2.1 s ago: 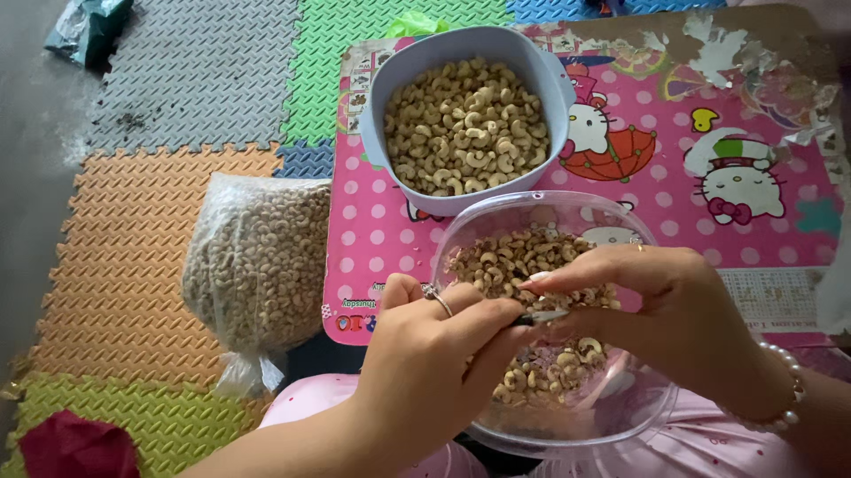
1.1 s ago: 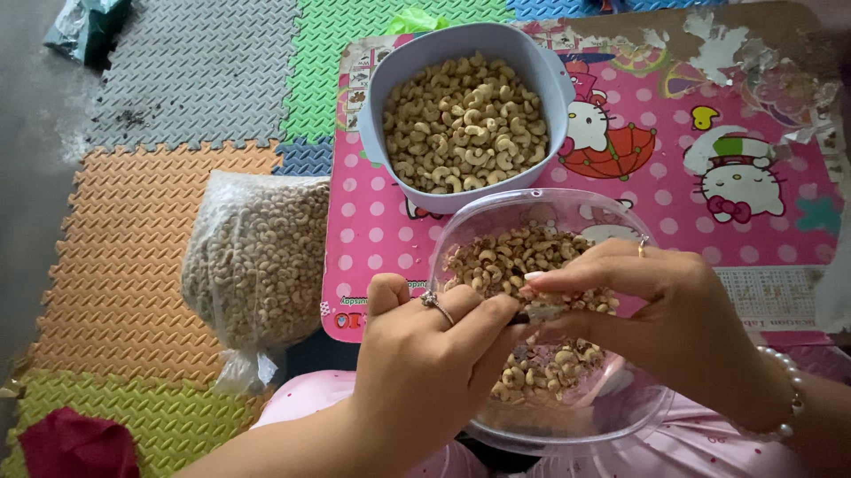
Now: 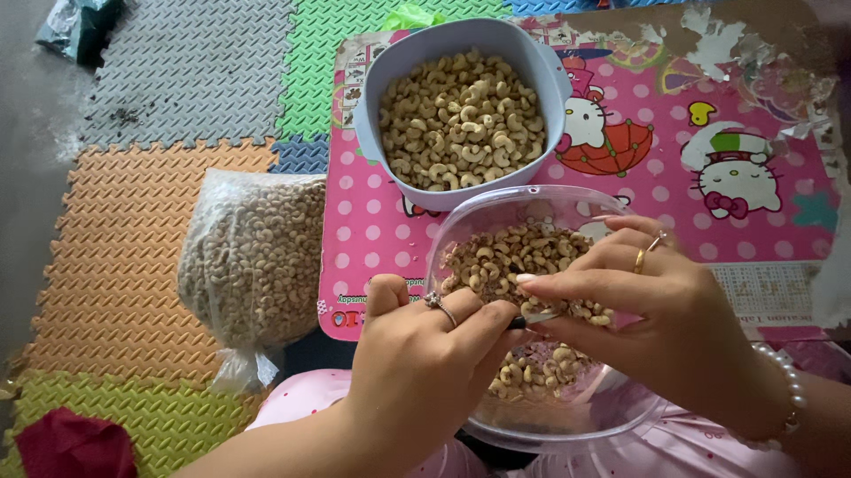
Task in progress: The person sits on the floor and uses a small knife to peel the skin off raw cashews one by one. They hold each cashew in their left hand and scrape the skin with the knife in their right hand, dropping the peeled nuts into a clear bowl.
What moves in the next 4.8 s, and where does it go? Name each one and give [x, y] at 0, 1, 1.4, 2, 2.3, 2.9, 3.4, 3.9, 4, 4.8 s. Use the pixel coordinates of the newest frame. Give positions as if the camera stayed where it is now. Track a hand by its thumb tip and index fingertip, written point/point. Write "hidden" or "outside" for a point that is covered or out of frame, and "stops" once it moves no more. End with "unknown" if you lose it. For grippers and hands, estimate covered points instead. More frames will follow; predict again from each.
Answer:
small black-handled knife: [517, 321] [520, 306] [520, 303] [515, 310] [513, 308] [521, 304] [521, 299] [515, 303] [517, 307] [521, 312]
raw cashew: [539, 307] [550, 293] [551, 288] [548, 287] [547, 289] [554, 286] [555, 282] [559, 283] [562, 286] [558, 300]
left hand: [521, 323]/[503, 321] [534, 313]/[503, 308] [531, 309]/[510, 293] [528, 318]/[523, 292] [517, 316]/[514, 297] [521, 306]/[514, 292] [492, 299]/[507, 282] [533, 313]/[521, 276] [526, 316]/[509, 293] [516, 312]/[497, 318]
right hand: [535, 329]/[531, 287] [535, 318]/[538, 268] [537, 311]/[536, 266] [541, 311]/[534, 268] [539, 322]/[537, 273] [542, 319]/[546, 271] [543, 308]/[545, 273] [549, 312]/[547, 263] [550, 319]/[559, 272] [553, 325]/[564, 289]

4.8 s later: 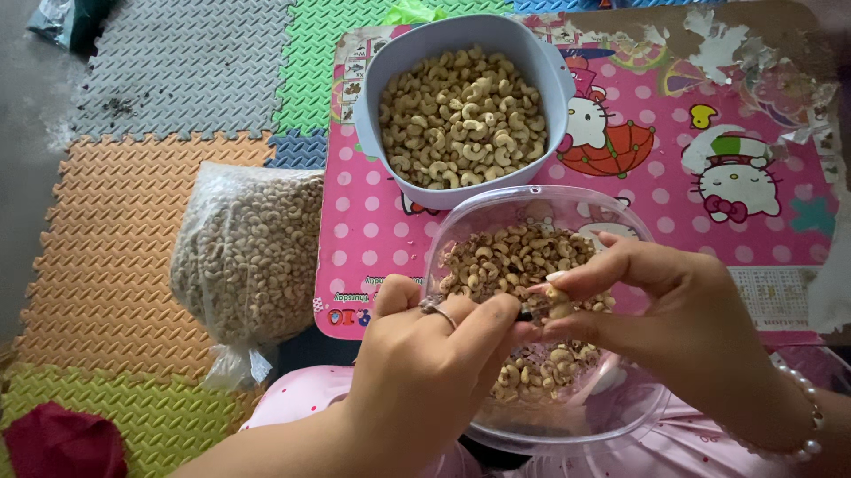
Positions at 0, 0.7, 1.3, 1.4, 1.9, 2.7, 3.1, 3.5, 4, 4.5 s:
small black-handled knife: [523, 316] [518, 315] [528, 326] [527, 327] [526, 328] [515, 323] [515, 325] [514, 320] [508, 330] [500, 315]
raw cashew: [558, 303] [564, 308] [559, 316] [558, 316] [559, 319] [560, 318] [561, 321] [558, 318] [556, 316] [557, 304]
left hand: [517, 315]/[497, 321] [525, 323]/[517, 288] [508, 330]/[519, 302] [534, 333]/[517, 302] [533, 330]/[515, 316] [493, 324]/[505, 302] [520, 330]/[502, 320] [514, 329]/[514, 303] [521, 337]/[527, 336] [515, 323]/[509, 309]
right hand: [553, 328]/[565, 292] [566, 339]/[561, 289] [549, 353]/[549, 303] [546, 359]/[549, 307] [553, 363]/[556, 315] [562, 342]/[551, 297] [564, 343]/[556, 303] [556, 337]/[557, 302] [556, 339]/[559, 300] [551, 334]/[558, 292]

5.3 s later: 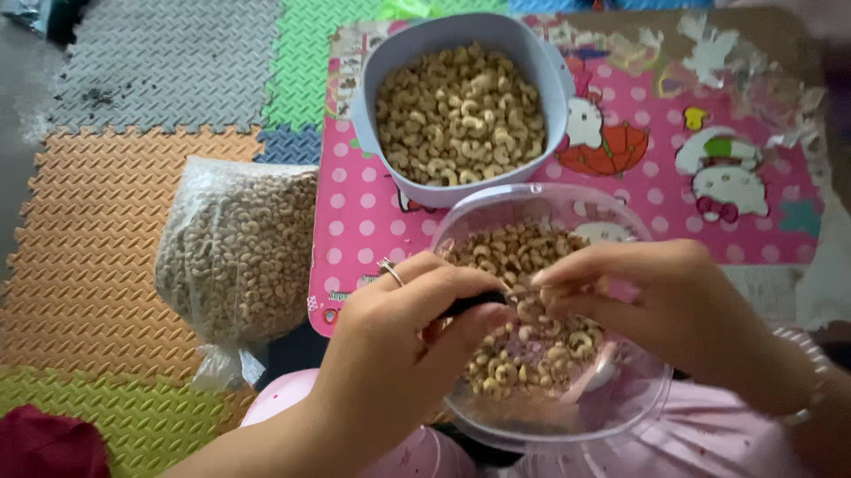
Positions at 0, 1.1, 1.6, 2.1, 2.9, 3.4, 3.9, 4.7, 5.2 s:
small black-handled knife: [481, 300] [462, 294] [489, 307] [517, 318] [524, 332] [524, 328] [530, 335] [515, 339] [524, 336]
raw cashew: hidden hidden [554, 293] [554, 315] [562, 336] [559, 329] [564, 337] stops
left hand: [505, 314]/[499, 291] [484, 302]/[482, 286] [508, 320]/[506, 302] [520, 327]/[521, 307] [524, 344]/[527, 324] [524, 337]/[519, 312] [531, 341]/[522, 323] [530, 352]/[527, 355] [527, 348]/[527, 318]
right hand: [555, 310]/[540, 284] [620, 236]/[606, 238] [567, 289]/[537, 276] [553, 347]/[542, 291] [558, 357]/[547, 320] [556, 361]/[549, 307] [560, 360]/[548, 317] [559, 361]/[546, 325] [567, 354]/[556, 320]

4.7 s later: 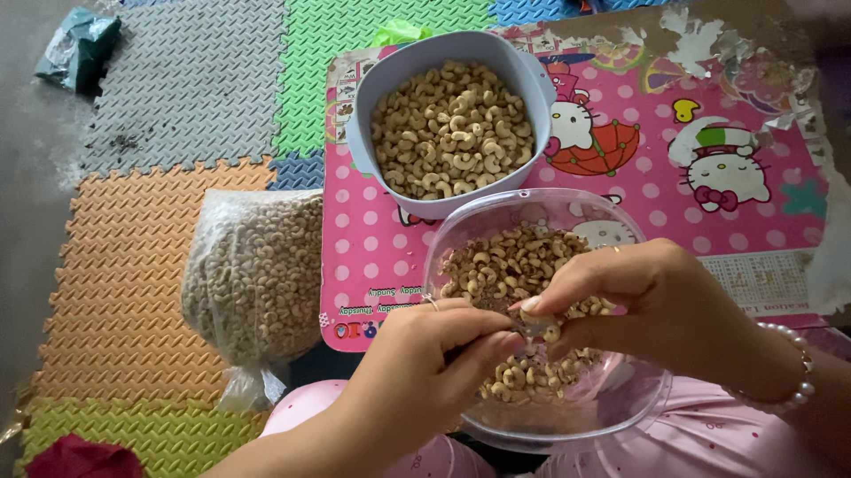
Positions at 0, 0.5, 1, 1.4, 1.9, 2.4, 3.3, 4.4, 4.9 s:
small black-handled knife: [503, 331] [507, 326] [513, 345] [513, 332] [509, 341] [493, 336] [472, 331] [472, 328] [477, 310]
left hand: [517, 342]/[517, 345] [511, 337]/[510, 310] [527, 355]/[520, 353] [516, 341]/[518, 316] [520, 352]/[521, 339] [510, 344]/[513, 336] [489, 343]/[490, 328] [487, 338]/[485, 329] [490, 323]/[487, 307]
right hand: [550, 349]/[532, 315] [555, 342]/[541, 309] [550, 351]/[537, 329] [558, 344]/[543, 318] [553, 352]/[535, 320] [559, 342]/[543, 308] [565, 293]/[579, 320] [573, 266]/[556, 274] [562, 297]/[530, 274]

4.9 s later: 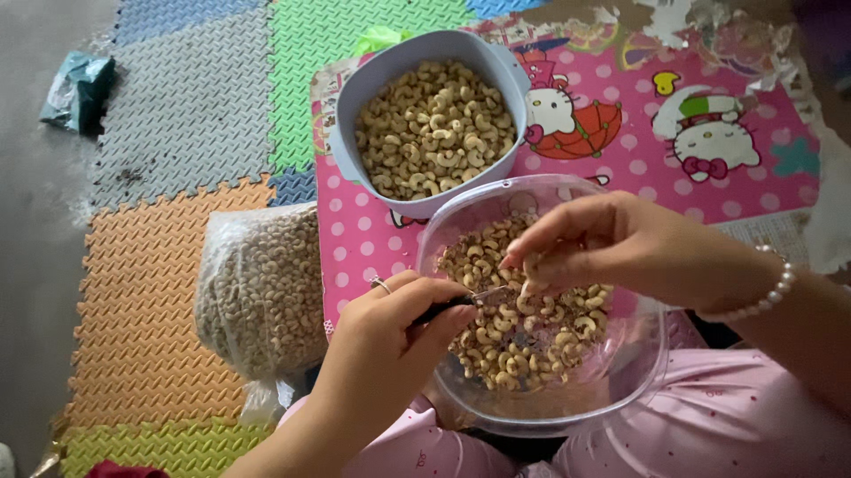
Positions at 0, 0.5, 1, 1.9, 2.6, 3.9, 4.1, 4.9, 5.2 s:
small black-handled knife: [455, 303] [468, 301] [470, 306] [491, 326] [488, 319] [480, 310] [485, 311] [477, 311] [481, 317]
raw cashew: [531, 270] [526, 281] [526, 284] [543, 293] [535, 287] [536, 277] [538, 280] [540, 279] [548, 283]
left hand: [468, 313]/[466, 299] [482, 310]/[482, 297] [477, 311]/[475, 299] [491, 337]/[496, 312] [477, 322]/[484, 304] [462, 306]/[471, 290] [473, 314]/[473, 286] [474, 317]/[467, 282] [472, 321]/[478, 285]
right hand: [538, 281]/[507, 263] [533, 293]/[508, 265] [542, 316]/[509, 267] [544, 329]/[542, 276] [528, 329]/[538, 278] [536, 331]/[540, 263] [535, 326]/[540, 269] [540, 329]/[540, 264] [550, 331]/[542, 257]

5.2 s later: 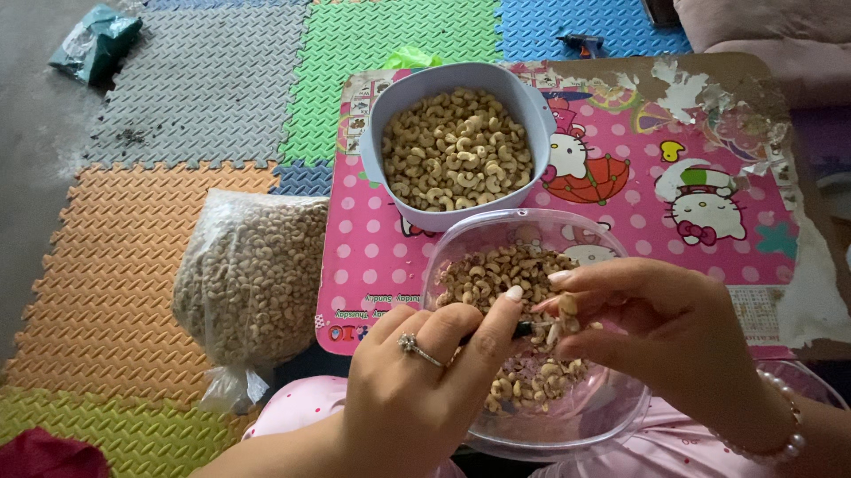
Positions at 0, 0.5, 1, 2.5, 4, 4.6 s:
small black-handled knife: [516, 329] [524, 337] [521, 334] [527, 343] [516, 337] [517, 334]
left hand: [506, 332]/[518, 298] [506, 355]/[520, 305] [499, 328]/[512, 307] [513, 348]/[517, 318] [501, 340]/[512, 312] [493, 332]/[512, 308]
right hand: [563, 358]/[566, 287] [562, 361]/[567, 303] [558, 361]/[563, 303] [564, 369]/[582, 308] [573, 372]/[563, 307] [578, 356]/[551, 308]

